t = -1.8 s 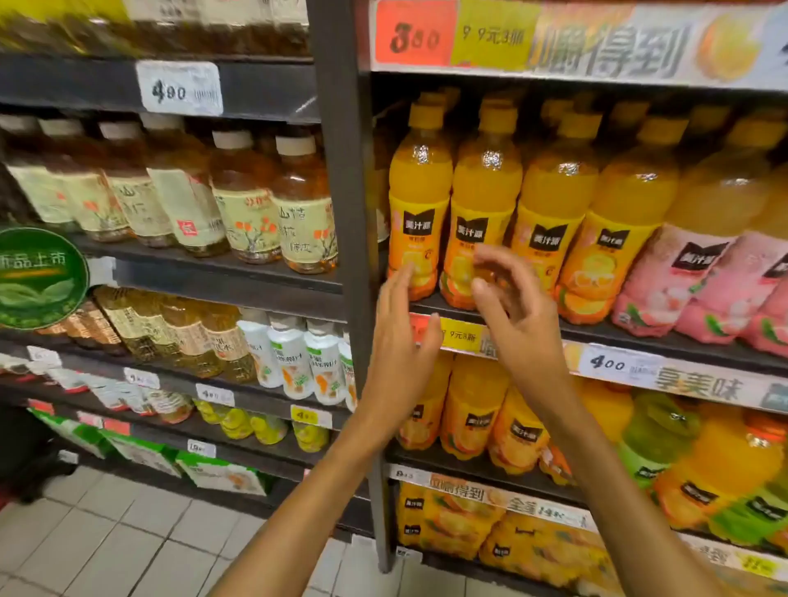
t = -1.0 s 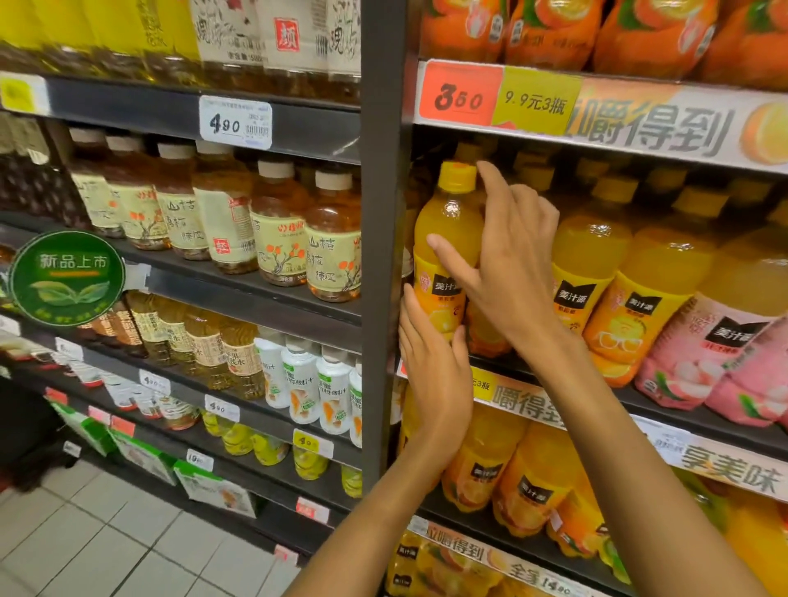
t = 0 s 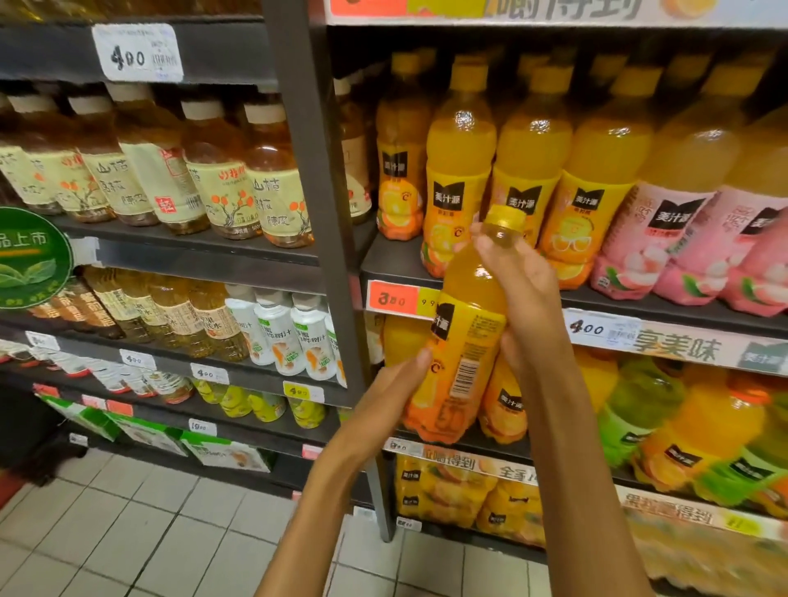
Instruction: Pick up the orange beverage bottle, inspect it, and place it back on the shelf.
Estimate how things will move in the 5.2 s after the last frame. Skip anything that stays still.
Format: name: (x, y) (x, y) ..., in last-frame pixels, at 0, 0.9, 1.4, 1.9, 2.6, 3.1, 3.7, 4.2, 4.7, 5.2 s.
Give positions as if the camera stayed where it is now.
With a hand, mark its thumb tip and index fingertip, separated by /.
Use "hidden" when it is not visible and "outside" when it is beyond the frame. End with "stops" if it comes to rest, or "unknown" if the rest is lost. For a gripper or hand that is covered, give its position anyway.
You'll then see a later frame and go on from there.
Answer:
orange juice bottle with yellow cap: (465, 330) (445, 336) (462, 324) (460, 351) (464, 334) (462, 329) (445, 334) (461, 326) (465, 323) (468, 325)
left hand: (438, 347)/(467, 344) (423, 323)/(483, 375) (425, 320)/(464, 322) (436, 336)/(485, 376) (442, 337)/(467, 359) (435, 333)/(476, 353) (406, 334)/(415, 343) (432, 340)/(448, 357) (427, 333)/(474, 348) (429, 341)/(470, 343)
right hand: (471, 234)/(470, 222) (468, 227)/(439, 235) (465, 233)/(453, 226) (492, 232)/(461, 245) (483, 225)/(457, 226) (469, 240)/(451, 238) (433, 291)/(411, 266) (468, 252)/(439, 246) (490, 227)/(457, 213) (479, 231)/(458, 213)

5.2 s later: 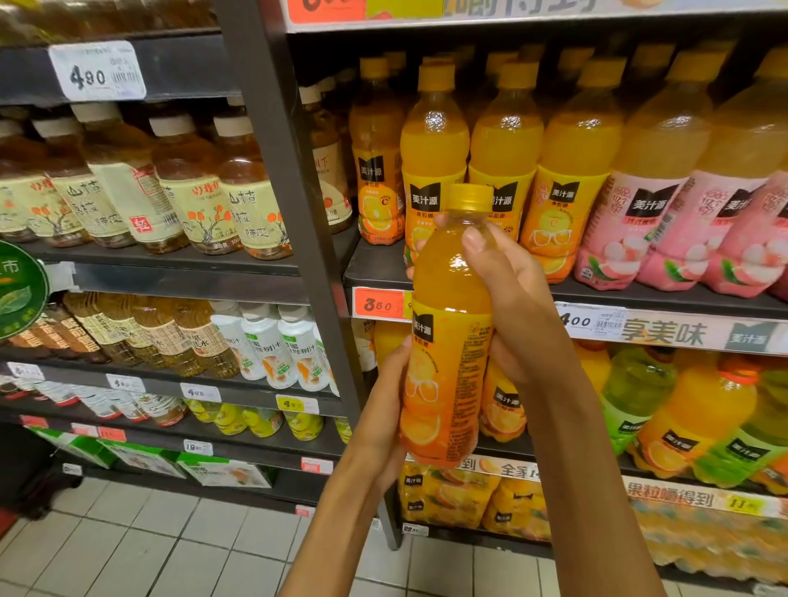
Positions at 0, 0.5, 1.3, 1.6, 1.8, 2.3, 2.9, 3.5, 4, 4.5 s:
left hand: (415, 346)/(457, 345) (408, 330)/(448, 331) (406, 337)/(443, 325) (417, 330)/(462, 334) (414, 325)/(469, 332) (422, 332)/(463, 336) (430, 336)/(475, 336) (422, 338)/(460, 342) (425, 331)/(458, 339) (445, 341)/(471, 342)
right hand: (455, 232)/(435, 215) (455, 218)/(433, 217) (455, 214)/(443, 208) (444, 233)/(439, 221) (449, 235)/(442, 214) (449, 235)/(450, 212) (486, 225)/(455, 212) (467, 238)/(444, 227) (455, 233)/(449, 220) (455, 246)/(439, 219)

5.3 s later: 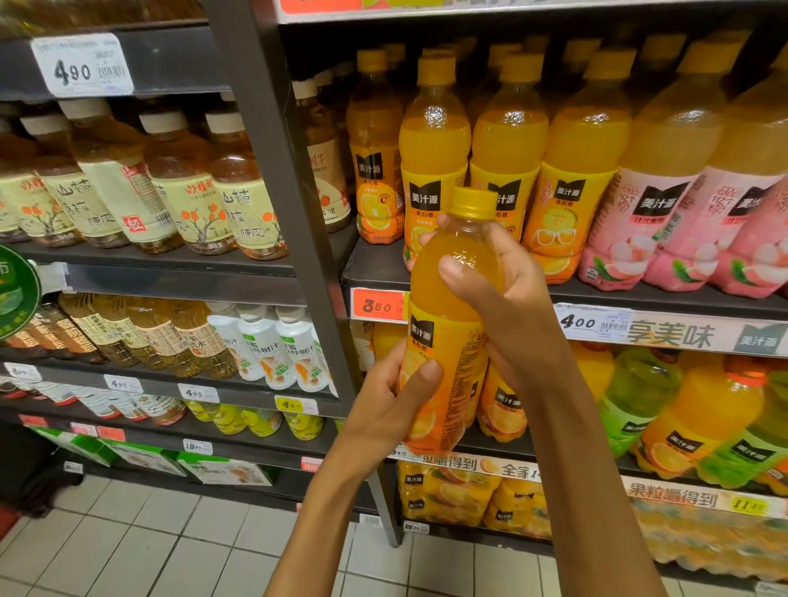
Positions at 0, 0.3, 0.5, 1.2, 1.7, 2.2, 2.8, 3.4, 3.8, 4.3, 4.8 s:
orange juice bottle with yellow cap: (449, 325) (445, 314) (446, 325) (453, 342) (448, 341) (455, 322) (451, 330) (446, 341) (441, 322) (433, 300) (386, 202)
left hand: (447, 361)/(453, 331) (436, 365)/(432, 319) (437, 366)/(438, 319) (437, 351)/(461, 373) (415, 333)/(453, 345) (420, 327)/(457, 336) (408, 327)/(453, 341) (399, 329)/(447, 347) (410, 331)/(441, 342) (396, 307)/(425, 314) (421, 270)/(368, 223)
right hand: (438, 259)/(436, 213) (434, 291)/(432, 221) (441, 306)/(421, 229) (460, 250)/(440, 245) (471, 237)/(440, 243) (476, 217)/(447, 226) (469, 225)/(441, 227) (462, 236)/(438, 235) (458, 237)/(441, 224) (437, 224)/(426, 199) (373, 147)/(369, 108)

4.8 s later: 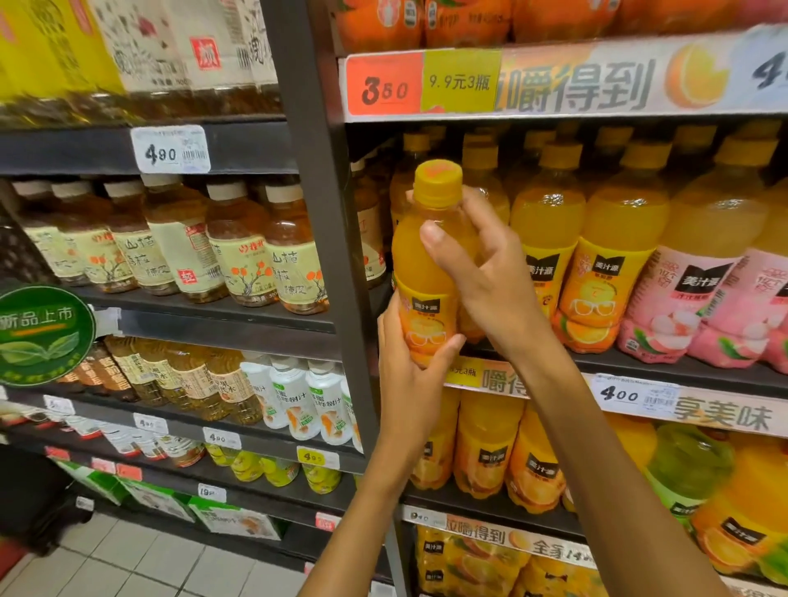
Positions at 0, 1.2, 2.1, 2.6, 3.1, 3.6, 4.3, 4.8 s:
orange juice bottle with yellow cap: (428, 271) (408, 238) stops
orange juice bottle with yellow cap: (485, 191) (485, 191) (494, 276) (535, 389) (517, 405) (514, 403) (517, 421) (498, 425)
left hand: (458, 334)/(407, 286) (443, 287)/(374, 262) (491, 349)/(451, 292) (516, 428)/(534, 416) (495, 398)/(522, 415) (491, 394)/(525, 409) (504, 435)/(535, 434) (473, 442)/(532, 425)
right hand: (423, 226)/(419, 190) (469, 193)/(494, 162) (497, 231)/(493, 201) (572, 278)/(522, 279) (567, 288)/(510, 297) (525, 283)/(493, 304) (538, 293)/(498, 308) (504, 299)/(452, 324)

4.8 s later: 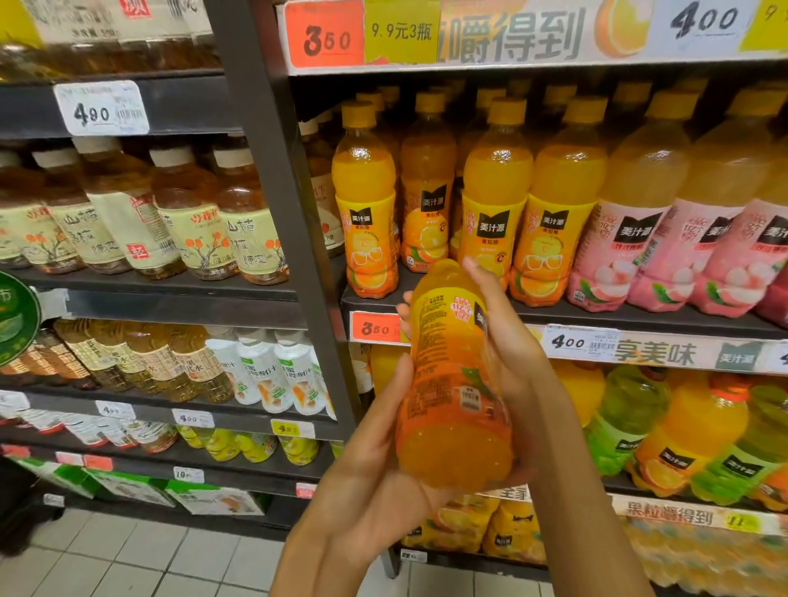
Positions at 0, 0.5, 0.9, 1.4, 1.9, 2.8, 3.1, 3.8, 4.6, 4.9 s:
orange juice bottle with yellow cap: (452, 369) (446, 356) (457, 328) (451, 322) (452, 337) (469, 323) (464, 325) (459, 346) (442, 341) (449, 347)
left hand: (423, 378)/(484, 369) (433, 377)/(499, 376) (461, 372)/(468, 364) (485, 409)/(448, 344) (469, 426)/(449, 367) (451, 361)/(472, 351) (433, 337)/(471, 343) (439, 335)/(478, 352) (411, 335)/(480, 348) (446, 341)/(476, 344)
right hand: (458, 255)/(412, 285) (449, 246)/(423, 256) (458, 228)/(442, 226) (424, 312)/(429, 228) (453, 326)/(407, 241) (480, 228)/(456, 217) (512, 205)/(457, 212) (470, 222)/(429, 239) (445, 231)/(408, 263) (442, 247)/(410, 279)

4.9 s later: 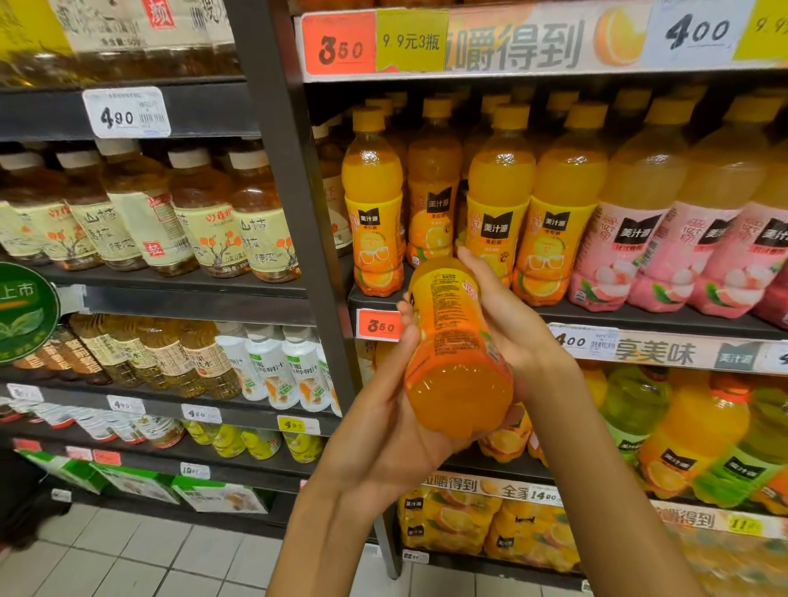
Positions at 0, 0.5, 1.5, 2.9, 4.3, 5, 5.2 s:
orange juice bottle with yellow cap: (453, 342) (450, 338) (463, 305) (464, 292) (458, 305) (432, 251) (429, 231)
left hand: (451, 334)/(480, 340) (454, 377)/(487, 360) (476, 387)/(428, 309) (424, 340)/(440, 327) (471, 375)/(438, 318) (463, 329)/(418, 278) (449, 304)/(406, 254)
right hand: (448, 247)/(416, 278) (455, 232)/(425, 249) (455, 296)/(452, 216) (462, 248)/(484, 191) (448, 299)/(452, 219) (430, 216)/(445, 164) (430, 204)/(447, 147)

